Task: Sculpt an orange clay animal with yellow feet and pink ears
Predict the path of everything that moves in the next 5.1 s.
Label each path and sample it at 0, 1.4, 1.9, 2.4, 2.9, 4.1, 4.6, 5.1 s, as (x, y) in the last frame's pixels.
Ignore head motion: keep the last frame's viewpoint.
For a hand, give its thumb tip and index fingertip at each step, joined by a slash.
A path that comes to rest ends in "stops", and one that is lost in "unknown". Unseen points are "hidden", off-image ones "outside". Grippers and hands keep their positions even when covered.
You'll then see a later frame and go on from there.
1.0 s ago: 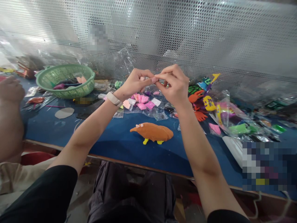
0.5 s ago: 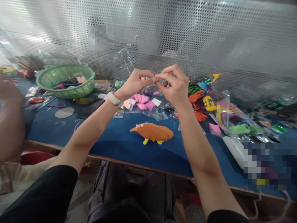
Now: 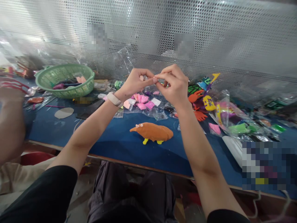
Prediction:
small pink clay piece: (155, 79) (154, 81) (154, 79) (155, 79) (154, 78) (155, 80) (148, 99) (154, 112)
left hand: (160, 80)/(154, 83) (161, 81)/(152, 84) (160, 81)/(153, 83) (162, 79)/(153, 85) (161, 77)/(153, 82) (161, 81)/(150, 89) (150, 100)/(152, 99) (149, 115)/(155, 109)
right hand: (155, 80)/(153, 78) (154, 82)/(152, 79) (155, 80)/(152, 78) (155, 80)/(152, 76) (155, 79)/(153, 75) (154, 81)/(153, 79) (154, 103)/(155, 98) (148, 115)/(148, 115)

